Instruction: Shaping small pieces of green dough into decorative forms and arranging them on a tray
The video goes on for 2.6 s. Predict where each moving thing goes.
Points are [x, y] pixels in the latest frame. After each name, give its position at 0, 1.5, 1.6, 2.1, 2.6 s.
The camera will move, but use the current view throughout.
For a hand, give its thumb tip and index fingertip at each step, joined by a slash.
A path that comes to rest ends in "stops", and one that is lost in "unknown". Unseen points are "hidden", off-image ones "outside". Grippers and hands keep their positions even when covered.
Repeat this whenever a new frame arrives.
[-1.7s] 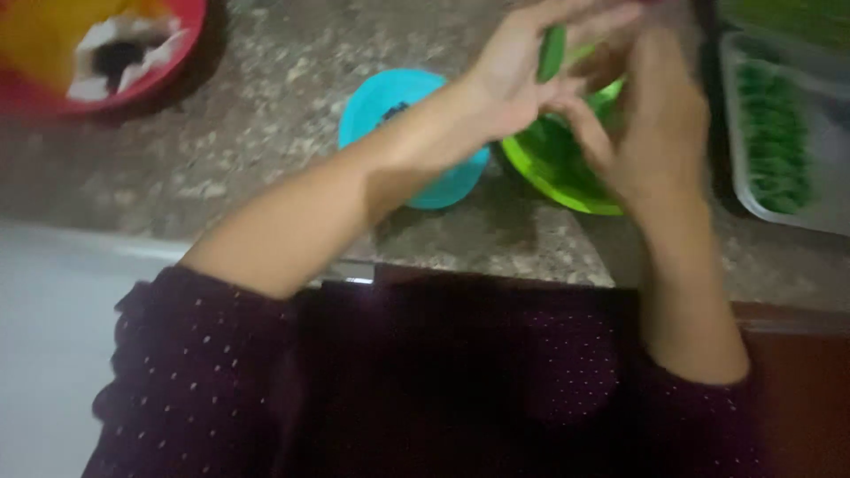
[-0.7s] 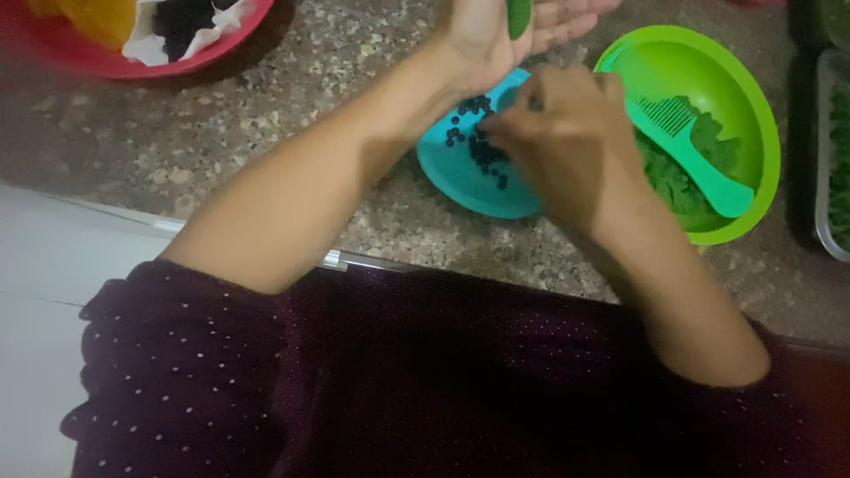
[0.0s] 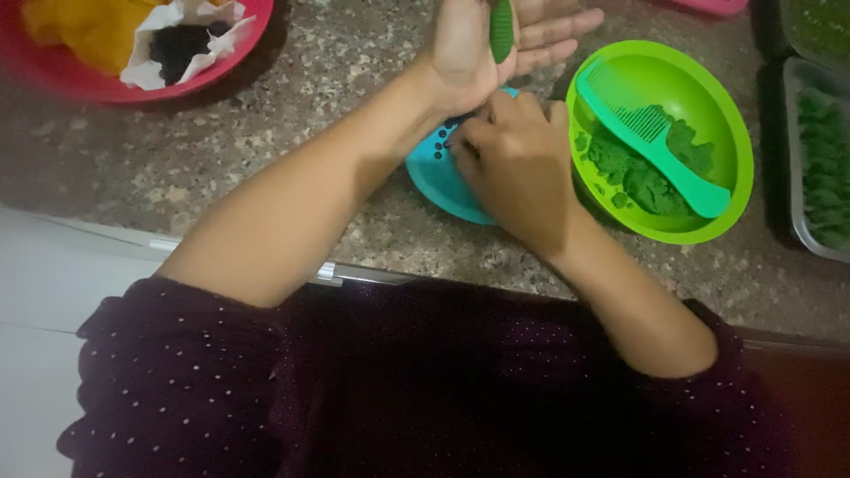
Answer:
ridged green dough piece: [501, 29] hidden [498, 28] [498, 24] [528, 48]
right hand: [459, 131]/[474, 147] [468, 145]/[464, 134] [463, 151]/[468, 136] [458, 140]/[474, 142] [536, 49]/[541, 51]

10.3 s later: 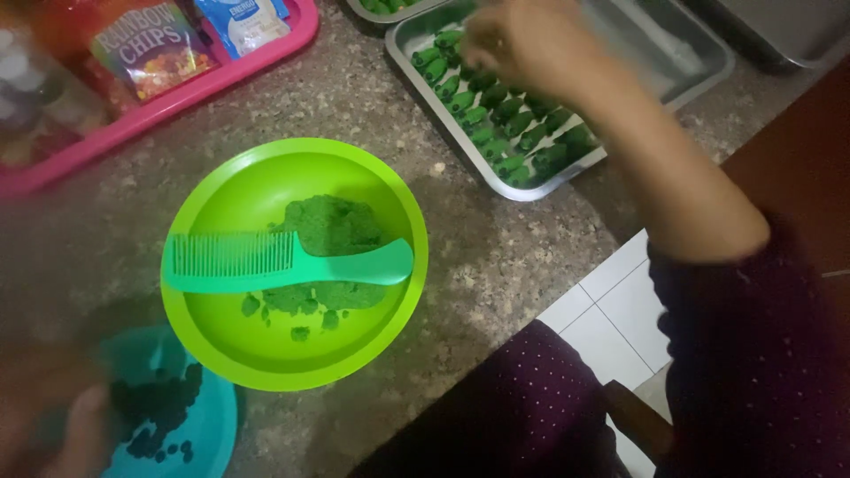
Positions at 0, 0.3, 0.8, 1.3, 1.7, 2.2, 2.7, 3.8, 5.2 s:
left hand: [107, 386]/[112, 394] [107, 401]/[106, 380] [126, 408]/[133, 379] [126, 410]/[129, 380] [142, 408]/[144, 373] [142, 411]/[147, 372] [134, 408]/[141, 377] [146, 401]/[153, 374] unknown
right hand: [476, 57]/[470, 61] [438, 56]/[425, 37] [434, 49]/[433, 42] [439, 71]/[442, 59] [461, 92]/[448, 81] [476, 78]/[469, 73] [466, 108]/[463, 84] [491, 140]/[484, 126] [519, 162]/[518, 144]

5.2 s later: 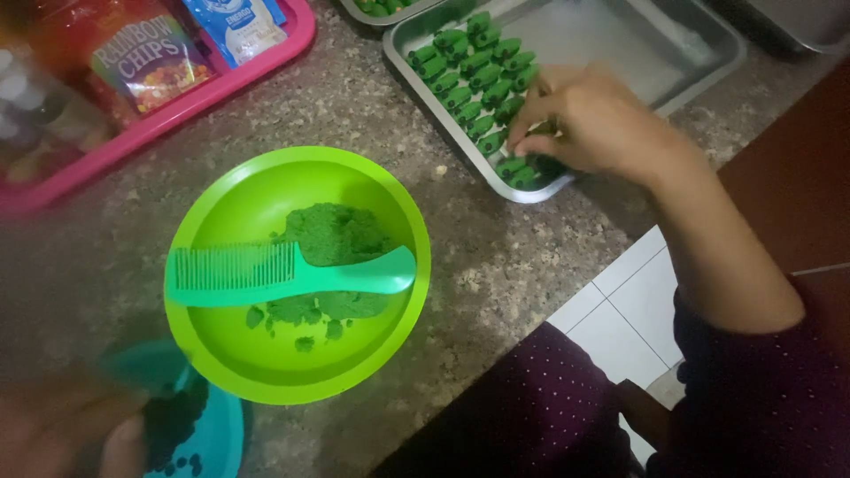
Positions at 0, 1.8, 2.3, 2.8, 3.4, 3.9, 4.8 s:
right hand: [516, 164]/[515, 144] [603, 111]/[601, 95] [585, 134]/[578, 124] [526, 76]/[536, 71] [426, 46]/[420, 37] [428, 50]/[422, 40] [449, 86]/[444, 73]

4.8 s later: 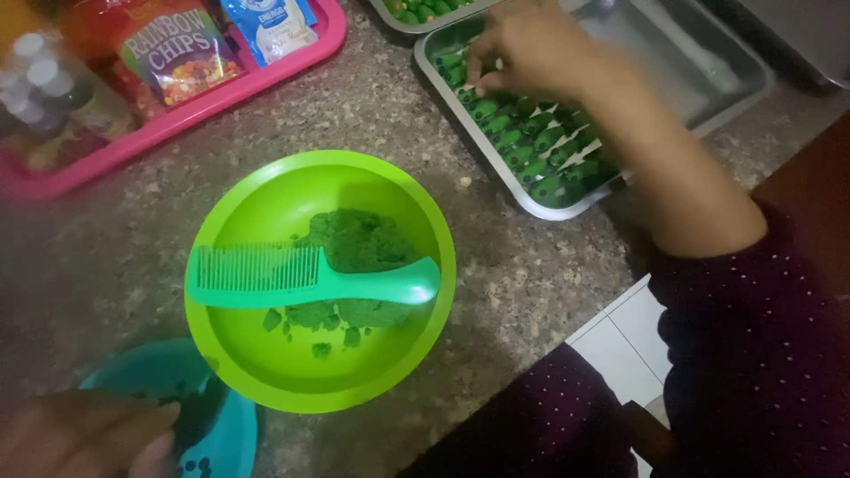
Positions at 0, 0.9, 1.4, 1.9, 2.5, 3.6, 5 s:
left hand: [173, 451]/[180, 408] [161, 462]/[176, 411] [149, 464]/[177, 407] [162, 464]/[177, 416] [166, 452]/[175, 413] [159, 459]/[176, 409] [159, 418]/[141, 461]
right hand: [478, 94]/[475, 81] [489, 111]/[491, 101] [507, 121]/[502, 107] [507, 121]/[510, 112] [515, 142]/[513, 126] [534, 176]/[531, 158] [594, 180]/[577, 164]

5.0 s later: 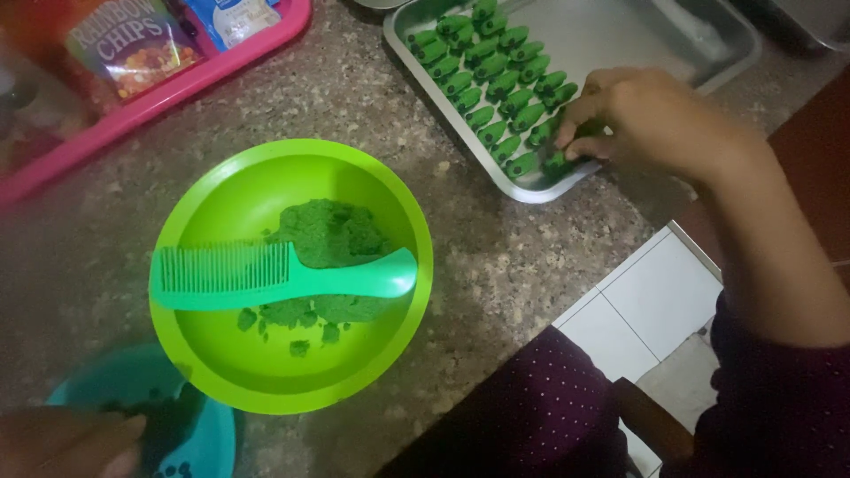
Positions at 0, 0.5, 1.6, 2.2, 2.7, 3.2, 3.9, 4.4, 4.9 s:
ridged green dough piece: [591, 138] [591, 138] [591, 138] [591, 138] [591, 138] [590, 135] [566, 148] [562, 155] [563, 163]
ridged green dough piece: [558, 161] [542, 173] stops
left hand: [142, 427]/[126, 472] outside/[158, 413] [143, 468]/[160, 411] [160, 452]/[164, 413] [154, 459]/[163, 415] [154, 455]/[167, 408] [162, 459]/[171, 415] [163, 455]/[171, 409] [160, 458]/[171, 416]
right hand: [577, 162]/[560, 145] [553, 164]/[544, 159] [559, 168]/[558, 159] [575, 134]/[567, 117] [580, 97]/[581, 93] [614, 122]/[602, 117] [576, 126]/[572, 119] [579, 150]/[563, 142] [576, 150]/[544, 153]

